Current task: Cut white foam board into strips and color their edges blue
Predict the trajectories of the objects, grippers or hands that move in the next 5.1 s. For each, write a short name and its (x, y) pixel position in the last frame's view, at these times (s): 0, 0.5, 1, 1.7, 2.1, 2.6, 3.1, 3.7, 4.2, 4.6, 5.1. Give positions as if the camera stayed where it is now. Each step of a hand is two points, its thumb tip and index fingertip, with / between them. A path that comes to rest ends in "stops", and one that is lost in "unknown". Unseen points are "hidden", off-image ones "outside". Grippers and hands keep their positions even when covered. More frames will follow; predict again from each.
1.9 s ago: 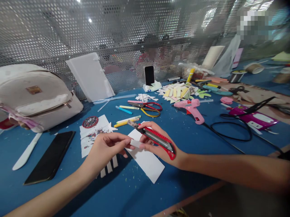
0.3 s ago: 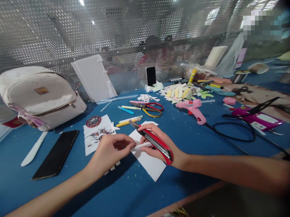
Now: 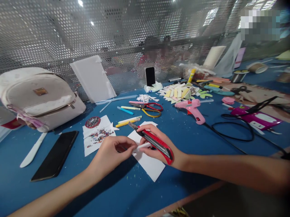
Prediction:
red utility knife: (155, 143) (156, 143) (155, 144) (156, 143) (155, 136) (157, 138) (162, 129) (168, 117) (174, 128) (171, 141) (165, 130)
L-shaped white foam board: (148, 160) (148, 160) (148, 160) (148, 160) (148, 160) (148, 160) (148, 160) (145, 148) (160, 170) (155, 182) (156, 167)
white foam strip: (142, 146) (141, 147) (140, 149) (141, 148) (141, 141) (137, 145) (120, 153) stops
left hand: (136, 147)/(138, 149) (134, 146)/(136, 149) (141, 99)/(139, 98) (146, 90)/(144, 86) (128, 108)/(131, 106) (128, 142)/(132, 141) (118, 147)/(123, 147) (128, 148)/(134, 135) (140, 180)/(144, 162) (142, 201)/(151, 194) (140, 182)/(149, 170)
right hand: (140, 151)/(139, 133) (139, 153)/(139, 134) (140, 153)/(138, 134) (140, 153)/(139, 133) (141, 144)/(142, 127) (142, 146)/(142, 127) (149, 128)/(150, 117) (161, 122)/(160, 112) (165, 135)/(162, 120) (162, 151)/(155, 131) (155, 137)/(150, 122)

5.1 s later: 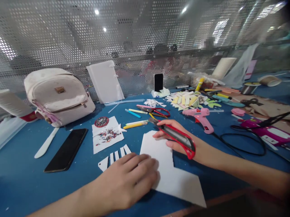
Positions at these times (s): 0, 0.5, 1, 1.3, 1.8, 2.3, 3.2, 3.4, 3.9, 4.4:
red utility knife: (176, 136) (176, 126) (170, 122) (191, 103) (179, 122) (168, 130) (163, 138) (167, 138) (178, 139) (178, 139)
L-shaped white foam board: (167, 170) (172, 156) (173, 146) (170, 132) (126, 81) (131, 86) (139, 92) stops
small V-shaped foam piece: (122, 130) (122, 130) (122, 130) (122, 130) (122, 130) (122, 130) (122, 130) (122, 129) (117, 124) (139, 138)
left hand: (150, 184)/(158, 173) (162, 174)/(168, 167) (173, 163)/(177, 156) (159, 146)/(167, 138) (122, 80)/(119, 76) unknown
right hand: (166, 142)/(160, 127) (166, 131)/(162, 120) (161, 126)/(159, 115) (174, 110)/(173, 98) (167, 123)/(167, 114) (158, 137)/(155, 127) (164, 134)/(154, 138) (169, 133)/(158, 137) (179, 125)/(165, 126) (159, 133)/(152, 128)

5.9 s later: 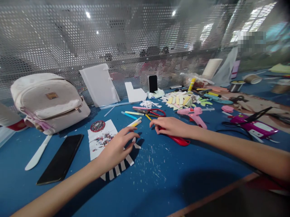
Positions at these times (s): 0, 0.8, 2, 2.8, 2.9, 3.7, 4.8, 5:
left hand: (134, 141)/(141, 139) (153, 213)/(161, 210) outside/(159, 216) outside/(160, 215) outside/(160, 216) outside/(159, 214) outside/(156, 216) outside/(155, 215)
right hand: (158, 131)/(152, 129) (166, 147)/(160, 142) (151, 119)/(153, 114) (160, 135)/(156, 129) (163, 122)/(158, 119) (156, 120)/(152, 121) (142, 114)/(138, 111) (141, 126)/(138, 123)

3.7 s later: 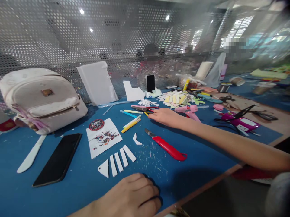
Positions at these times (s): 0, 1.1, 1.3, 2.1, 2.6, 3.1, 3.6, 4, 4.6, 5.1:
left hand: (162, 214)/(165, 203) (160, 213)/(161, 205) (160, 212)/(161, 205) (160, 215)/(160, 205) (159, 213)/(159, 207) (161, 215)/(158, 207) outside/(155, 206) outside/(154, 207) outside/(155, 207) outside/(155, 207)
right hand: (155, 118)/(152, 119) (142, 112)/(138, 109) (141, 123)/(138, 120) (140, 125)/(136, 123) (140, 125)/(136, 124) (121, 128)/(117, 124) (117, 121)/(115, 119) (116, 125)/(116, 123) (119, 131)/(115, 126) (113, 131)/(110, 127)

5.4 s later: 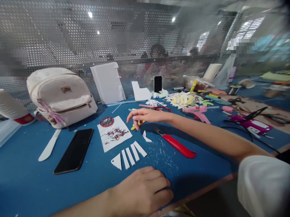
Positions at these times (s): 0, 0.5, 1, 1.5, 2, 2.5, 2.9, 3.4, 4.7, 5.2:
red utility knife: (176, 144) (173, 142) (174, 137) (175, 133) stops
blue marker: (137, 112) (137, 112) (137, 112) (137, 112) (137, 112) (137, 112) (137, 112) (137, 112) (135, 111) (136, 104)
left hand: (176, 209)/(171, 198) (152, 153)/(159, 146) (149, 141)/(151, 126) (125, 164)/(120, 139) (127, 162)/(121, 141) (135, 160)/(131, 133) (139, 159)/(131, 131) (129, 164)/(119, 136) (133, 159)/(128, 134) (120, 151)/(124, 140)
right hand: (133, 119)/(129, 123) (175, 148)/(165, 134) (161, 135)/(156, 125) (151, 150)/(140, 135) (148, 150)/(139, 135) (144, 155)/(134, 136) (145, 156)/(135, 138) (146, 154)/(136, 138) (138, 117)/(135, 114) (137, 106)/(133, 105)

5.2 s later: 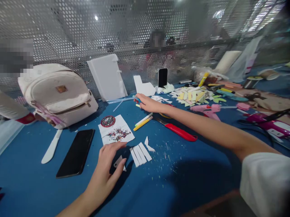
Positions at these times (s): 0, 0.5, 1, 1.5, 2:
blue marker: (138, 101) (146, 111) (157, 123) (167, 131) (152, 124)
left hand: (122, 157)/(126, 145) (125, 156)/(130, 147) (121, 184)/(128, 170) (141, 178)/(150, 170) (160, 173)/(158, 153)
right hand: (139, 104)/(135, 104) (148, 128)/(150, 130) (164, 130)/(153, 123) (168, 140)/(162, 138) (162, 125)/(153, 122)

